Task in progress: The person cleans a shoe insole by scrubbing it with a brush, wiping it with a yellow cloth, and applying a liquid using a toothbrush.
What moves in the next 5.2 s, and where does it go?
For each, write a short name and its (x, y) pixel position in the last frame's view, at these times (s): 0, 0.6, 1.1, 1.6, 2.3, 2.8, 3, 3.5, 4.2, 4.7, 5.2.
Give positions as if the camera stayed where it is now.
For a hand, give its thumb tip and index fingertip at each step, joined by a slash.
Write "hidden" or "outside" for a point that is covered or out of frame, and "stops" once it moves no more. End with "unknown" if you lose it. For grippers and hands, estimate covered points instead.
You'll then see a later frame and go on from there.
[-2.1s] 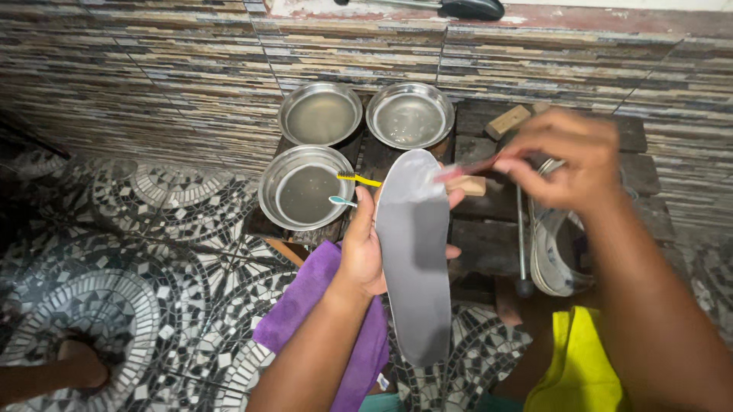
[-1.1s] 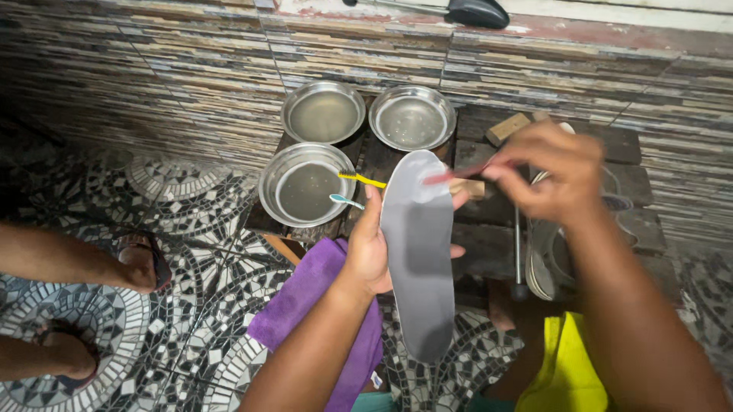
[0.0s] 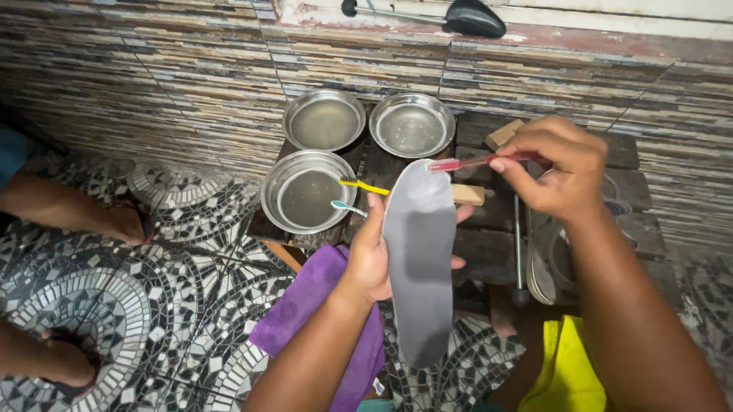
red toothbrush: (479, 161) (475, 163) (467, 174) (443, 200) (482, 176) (472, 191) (466, 203) (476, 167) (483, 185) (483, 199) (471, 183)
left hand: (378, 197)/(419, 178) (378, 197)/(452, 188) (377, 197)/(449, 186) (380, 202)/(423, 185) (372, 192)/(437, 170) (367, 192)/(433, 179) (370, 192)/(436, 178) (381, 196)/(445, 182) (380, 196)/(448, 185) (376, 195)/(445, 196) (384, 197)/(452, 188)
right hand: (492, 157)/(500, 154) (486, 157)/(497, 156) (478, 164)/(489, 166) (452, 191)/(464, 193) (499, 166)/(511, 165) (487, 182)/(495, 183) (483, 197)/(485, 191) (497, 157)/(508, 158) (503, 174)/(509, 174) (498, 191)/(509, 182) (485, 176)/(494, 176)

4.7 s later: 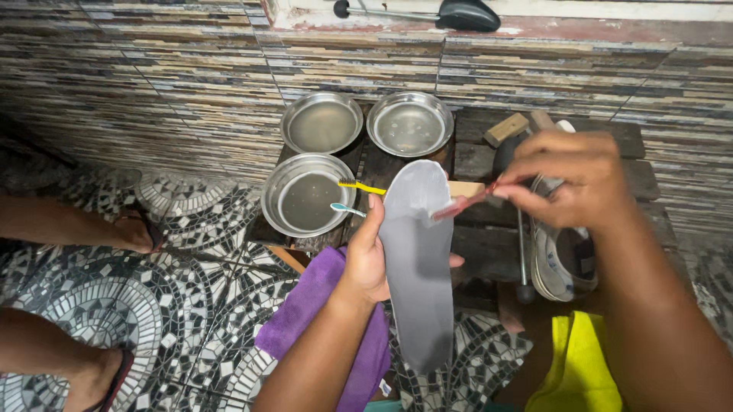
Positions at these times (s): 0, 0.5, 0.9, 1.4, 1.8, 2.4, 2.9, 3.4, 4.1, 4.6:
red toothbrush: (478, 198) (465, 183) (463, 186) (456, 175) (467, 167) (465, 179) (474, 170) (486, 169) (443, 191) (459, 173)
left hand: (371, 198)/(441, 196) (378, 199)/(447, 188) (380, 198)/(452, 188) (389, 202)/(451, 184) (385, 200)/(450, 188) (377, 199)/(448, 187) (378, 197)/(445, 180) (372, 196)/(437, 178) (379, 196)/(426, 185) (361, 196)/(445, 180)
right hand: (493, 190)/(503, 180) (479, 175)/(488, 175) (473, 178)/(488, 172) (471, 165)/(482, 166) (478, 161)/(489, 159) (475, 173)/(485, 169) (490, 161)/(498, 157) (499, 163)/(511, 155) (453, 183)/(463, 185) (478, 160)/(488, 163)

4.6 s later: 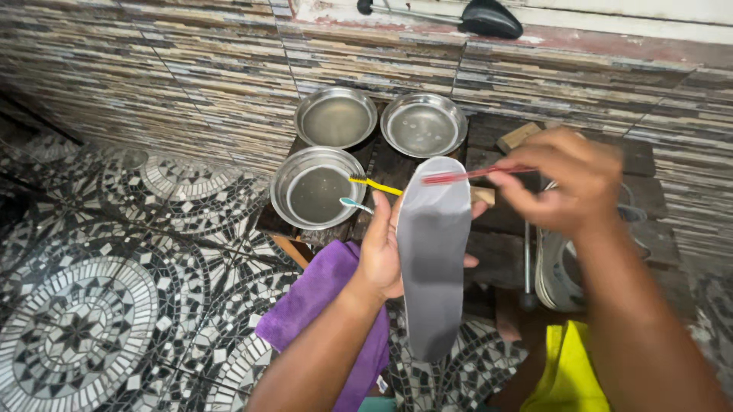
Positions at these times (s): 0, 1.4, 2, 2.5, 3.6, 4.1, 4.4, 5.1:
gray shoe insole: (433, 257) (420, 255) (419, 253) (429, 257) (430, 257) (431, 256) (426, 259) (424, 259)
red toothbrush: (475, 174) (478, 190) (485, 195) (465, 183) (482, 154) (451, 183) (471, 171) (485, 161)
left hand: (375, 191)/(459, 181) (372, 193)/(427, 167) (375, 192)/(425, 168) (380, 196)/(449, 179) (391, 192)/(433, 167) (392, 195)/(434, 180) (377, 192)/(454, 184) (380, 192)/(451, 181)
right hand: (495, 163)/(505, 167) (492, 179)/(503, 180) (503, 189)/(512, 183) (479, 169)/(492, 172) (492, 152)/(503, 150) (462, 178)/(473, 181) (482, 166)/(496, 169) (504, 155)/(514, 155)

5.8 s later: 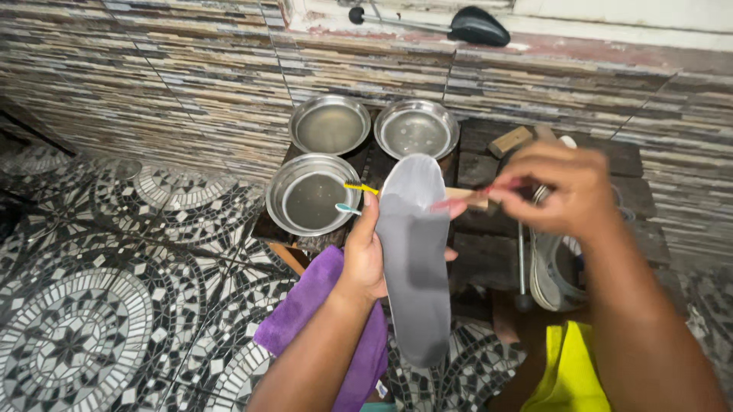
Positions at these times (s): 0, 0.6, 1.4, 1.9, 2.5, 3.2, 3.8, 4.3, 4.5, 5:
red toothbrush: (476, 196) (456, 196) (460, 174) (456, 189) (468, 169) (472, 163) (475, 166) (470, 194) (474, 189) (469, 167)
left hand: (367, 195)/(442, 189) (374, 195)/(406, 173) (367, 197)/(418, 179) (358, 198)/(444, 185) (370, 201)/(416, 183) (371, 196)/(418, 173) (363, 204)/(403, 174) (355, 199)/(433, 176) (360, 200)/(433, 174) (370, 202)/(415, 178)
right hand: (490, 190)/(497, 184) (465, 192)/(474, 188) (474, 169)/(485, 172) (462, 186)/(478, 185) (479, 165)/(488, 162) (483, 160)/(493, 158) (483, 163)/(494, 159) (481, 186)/(491, 185) (485, 178)/(492, 180) (483, 164)/(493, 160)

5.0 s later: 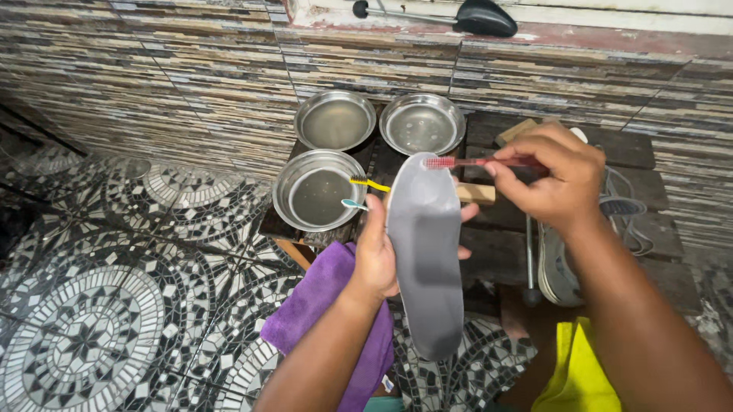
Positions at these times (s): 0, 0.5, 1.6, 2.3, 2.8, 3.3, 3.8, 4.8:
gray shoe insole: (426, 254) (425, 252) (391, 234) (404, 240) (394, 267) (452, 299) (444, 281) (461, 288)
red toothbrush: (475, 162) (448, 189) (463, 145) (464, 156) (478, 160) stops
yellow cloth: (576, 371) (576, 371) (576, 371) (576, 371) (576, 371) (728, 328) (580, 228) (551, 192)
left hand: (375, 200)/(421, 174) (355, 201)/(419, 169) (334, 182)/(397, 176) (356, 183)/(419, 187) (312, 212)/(423, 164) (380, 231)/(498, 202) (406, 202)/(470, 212) (451, 266)/(485, 230)
right hand: (490, 159)/(499, 155) (459, 189)/(469, 187) (479, 159)/(480, 155) (480, 172)/(487, 169) (613, 360)/(628, 310) (669, 334)/outside (587, 223)/(611, 208) (541, 159)/(560, 151)

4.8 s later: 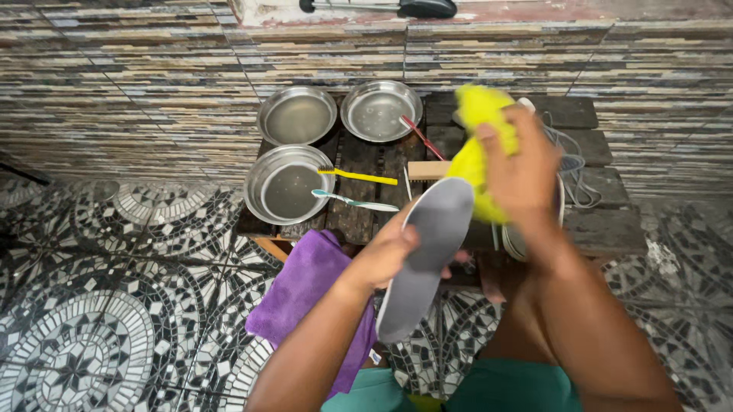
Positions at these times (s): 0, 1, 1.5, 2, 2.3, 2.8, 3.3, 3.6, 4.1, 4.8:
gray shoe insole: (426, 254) (427, 240) (422, 230) (432, 230) (430, 221) (399, 266) (395, 283) (377, 263) (437, 273) (442, 268)
yellow cloth: (483, 151) (446, 172) (484, 154) (464, 167) (473, 145) (500, 156) (451, 166) (504, 161) (447, 152) (465, 140)
left hand: (413, 234)/(444, 200) (456, 247)/(441, 246) (392, 201)/(402, 153) (435, 216)/(447, 207) (437, 211)/(441, 169) (417, 211)/(423, 201) (435, 252)/(454, 270) (395, 205)/(421, 211) (420, 221)/(431, 193) (426, 227)/(443, 202)
right hand: (486, 128)/(501, 118) (448, 158)/(446, 173) (511, 143)/(511, 139) (460, 153)/(456, 142) (457, 168)/(471, 149) (535, 142)/(546, 120) (442, 183)/(446, 162) (528, 134)/(527, 117) (448, 186)/(436, 163) (462, 156)/(467, 145)

